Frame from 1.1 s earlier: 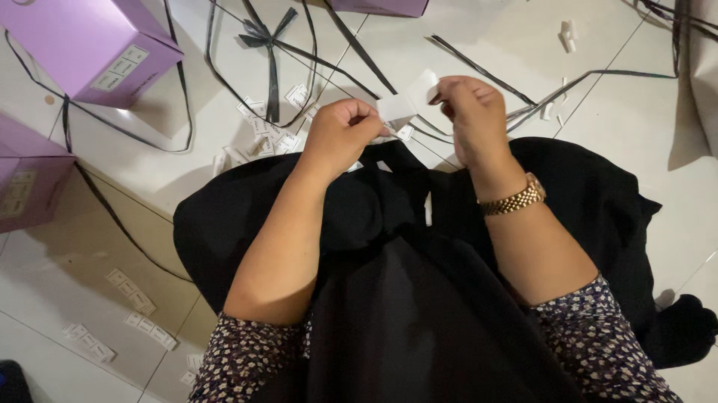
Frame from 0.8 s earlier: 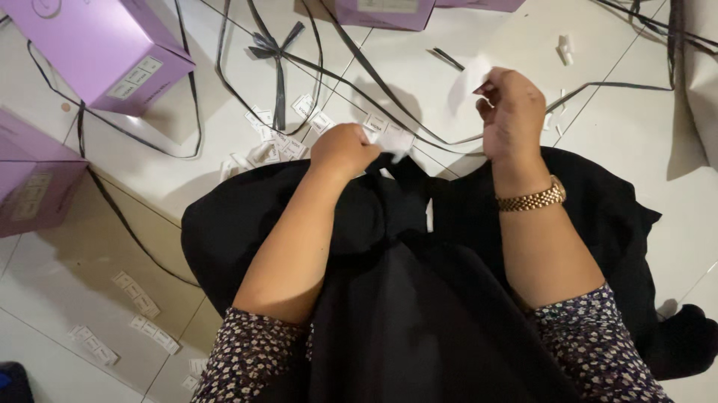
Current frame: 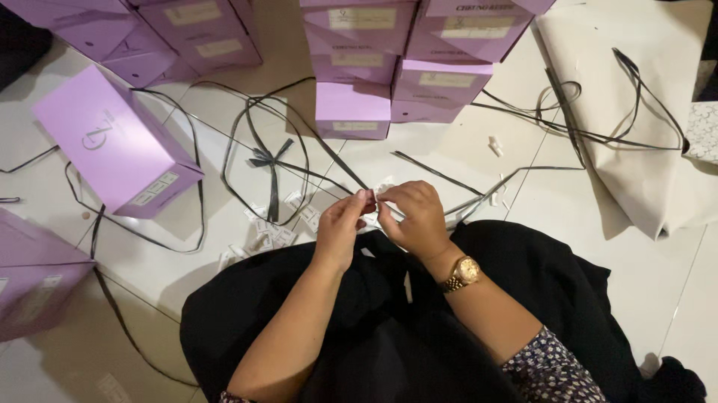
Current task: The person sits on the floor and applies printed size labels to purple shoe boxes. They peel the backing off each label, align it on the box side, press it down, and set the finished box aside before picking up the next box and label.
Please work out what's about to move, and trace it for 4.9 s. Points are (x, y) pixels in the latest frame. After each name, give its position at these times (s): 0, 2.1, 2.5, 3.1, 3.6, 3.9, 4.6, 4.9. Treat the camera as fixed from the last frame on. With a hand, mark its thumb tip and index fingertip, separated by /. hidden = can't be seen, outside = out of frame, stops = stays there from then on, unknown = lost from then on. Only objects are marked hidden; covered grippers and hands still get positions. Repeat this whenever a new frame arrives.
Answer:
purple shoe box: hidden hidden hidden (441, 216) (444, 233) (448, 239) (418, 249) (416, 248)
white printed size label: (376, 198) (347, 185) (322, 181) (406, 250) (458, 203) (460, 210) (430, 248) (426, 247)
left hand: (362, 196)/(371, 198) (316, 189)/(320, 188) (289, 191)/(291, 188) (351, 239)/(354, 232) (420, 194)/(420, 190) (423, 202)/(421, 194) (394, 246)/(388, 242) (387, 237)/(382, 237)

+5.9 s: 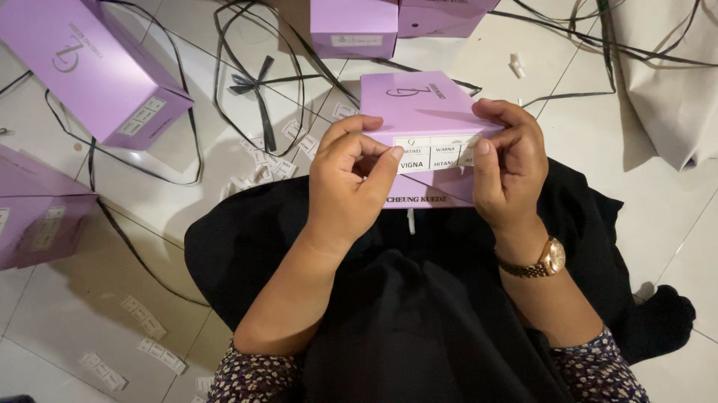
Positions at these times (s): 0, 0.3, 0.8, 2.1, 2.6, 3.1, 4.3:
purple shoe box: (421, 142) (419, 136) (416, 133) (422, 90) (422, 88) (423, 84) (419, 81)
white printed size label: (435, 157) (431, 151) (429, 150) (428, 74) stops
left hand: (397, 153)/(388, 157) (395, 145)/(385, 152) (395, 144)/(382, 148) (390, 67)/(378, 74) (388, 66)/(380, 73) (388, 60)/(380, 67) (390, 60)/(381, 67)
right hand: (481, 136)/(487, 146) (473, 135)/(485, 145) (469, 134)/(484, 144) (470, 56)/(482, 71) (474, 52)/(484, 66) (480, 47)/(485, 56) (468, 53)/(483, 65)

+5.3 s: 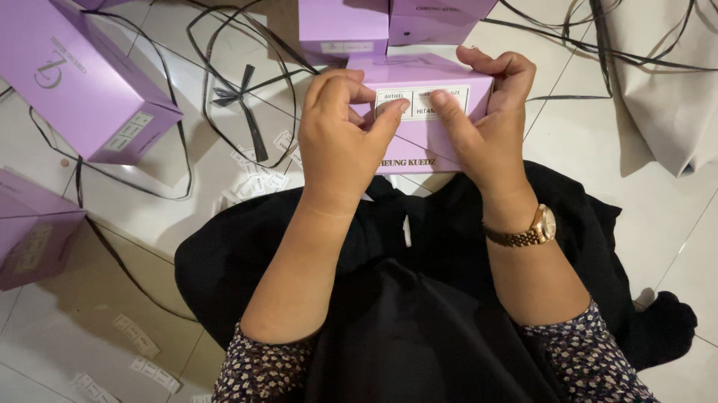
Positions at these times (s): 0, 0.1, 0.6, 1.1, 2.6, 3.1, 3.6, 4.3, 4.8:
purple shoe box: (420, 115) (421, 115) (412, 114) (416, 115) (51, 100) (77, 100) (77, 108) stops
purple shoe box: hidden hidden hidden hidden outside outside (537, 47) (500, 134) (499, 81)
white printed size label: (422, 103) (423, 103) (420, 100) (424, 103) (72, 134) (73, 97) (82, 102) stops
left hand: (404, 104)/(368, 98) (407, 106)/(360, 88) (376, 95)/(344, 75) (347, 120)/(320, 81) outside/(6, 113) outside/(8, 92) (11, 92)/outside (473, 190)/(418, 113) (344, 95)/(325, 88)
right hand: (434, 96)/(484, 68) (446, 88)/(483, 71) (460, 82)/(476, 71) (469, 109)/(481, 65) outside unknown

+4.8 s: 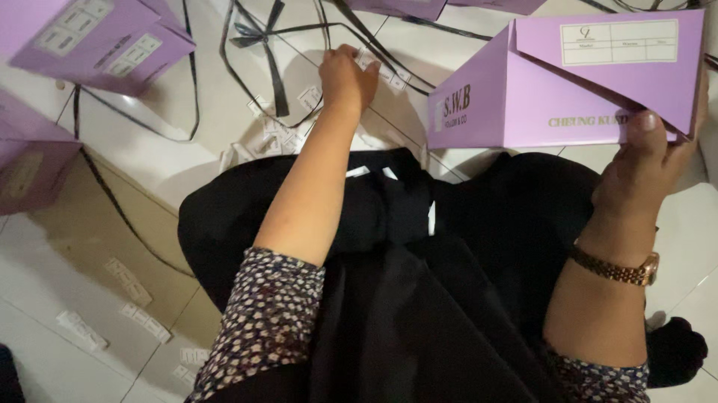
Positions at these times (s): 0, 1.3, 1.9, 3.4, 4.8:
white printed size label: (384, 72) (461, 13) (550, 33) (498, 69) (519, 83)
white printed size label: hidden (513, 48) (390, 55) (431, 179) (415, 212)
left hand: (378, 64)/(357, 53) (464, 48)/(436, 3) (347, 63)/(366, 12) (450, 116)/(457, 112) (432, 215)/(433, 175)
right hand: (634, 119)/(654, 79) (587, 73)/outside (613, 39)/(617, 25) (472, 125)/(489, 114) (553, 103)/(562, 100)

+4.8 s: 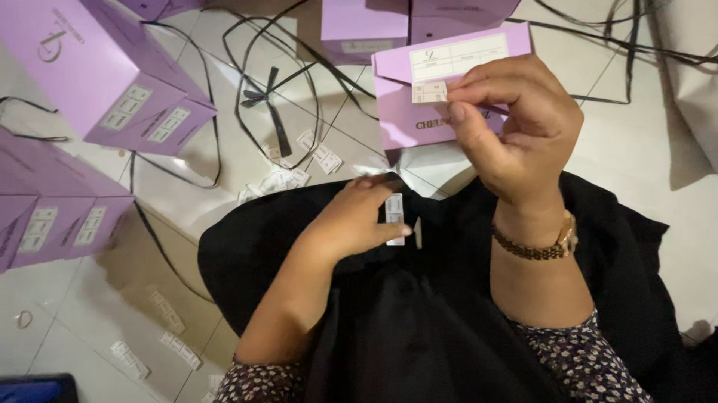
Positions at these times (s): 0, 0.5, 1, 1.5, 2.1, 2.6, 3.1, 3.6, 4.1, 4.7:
white printed size label: (433, 92) (403, 98) (372, 126) (368, 126) (366, 121) (372, 125) (408, 135) (549, 51) (433, 107) (407, 101)
white printed size label: (394, 218) (387, 200) stops
white label backing paper: hidden hidden hidden hidden hidden hidden (375, 151) (353, 192) hidden hidden
left hand: (409, 220)/(407, 184) (382, 156)/(387, 156) (374, 161)/(372, 156) (366, 160)/(365, 153) (372, 158)/(369, 159) (379, 162)/(370, 155) (360, 171)/(354, 164) (357, 205)/(342, 195) (388, 148)/(393, 133) (357, 121)/(360, 118)
right hand: (457, 102)/(462, 99) (398, 154)/(398, 150) (388, 148)/(386, 149) (381, 152)/(376, 149) (380, 160)/(386, 147) (392, 156)/(395, 149) (435, 124)/(439, 128) (592, 58)/(582, 75) (454, 111)/(465, 121) (390, 171)/(409, 128)

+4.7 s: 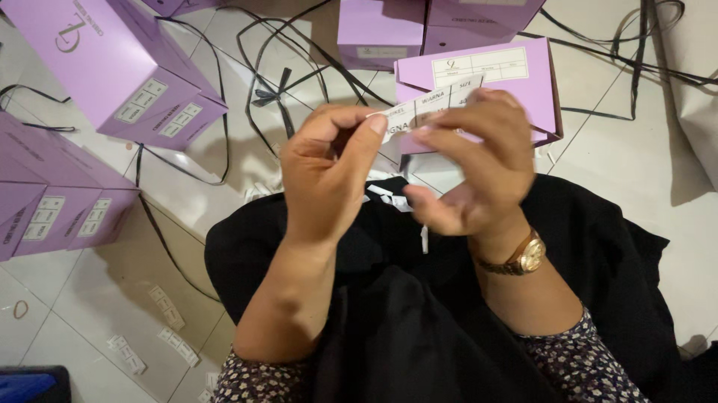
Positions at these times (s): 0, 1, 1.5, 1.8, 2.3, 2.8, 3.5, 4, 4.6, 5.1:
purple shoe box: (477, 90) (477, 90) (440, 171) (440, 188) (448, 205) (445, 212) (447, 210) (449, 207) stops
white printed size label: (429, 107) (487, 56) (472, 160) (466, 184) (464, 191) (465, 188) (463, 190) (461, 187) stops
left hand: (379, 124)/(381, 121) (433, 45)/(432, 46) (421, 158)/(414, 157) (420, 182)/(411, 179) (417, 187)/(409, 178) (422, 190)/(401, 182) (424, 190)/(400, 181) (426, 188)/(401, 180) (427, 188)/(402, 180) (413, 187)/(373, 168)
right hand: (409, 174)/(429, 134) (559, 41)/(561, 43) (536, 142)/(540, 130) (525, 173)/(523, 181) (517, 177)/(516, 185) (512, 170)/(517, 175) (505, 169)/(515, 175) (503, 168)/(513, 177) (499, 168)/(513, 171) (506, 170)/(541, 152)

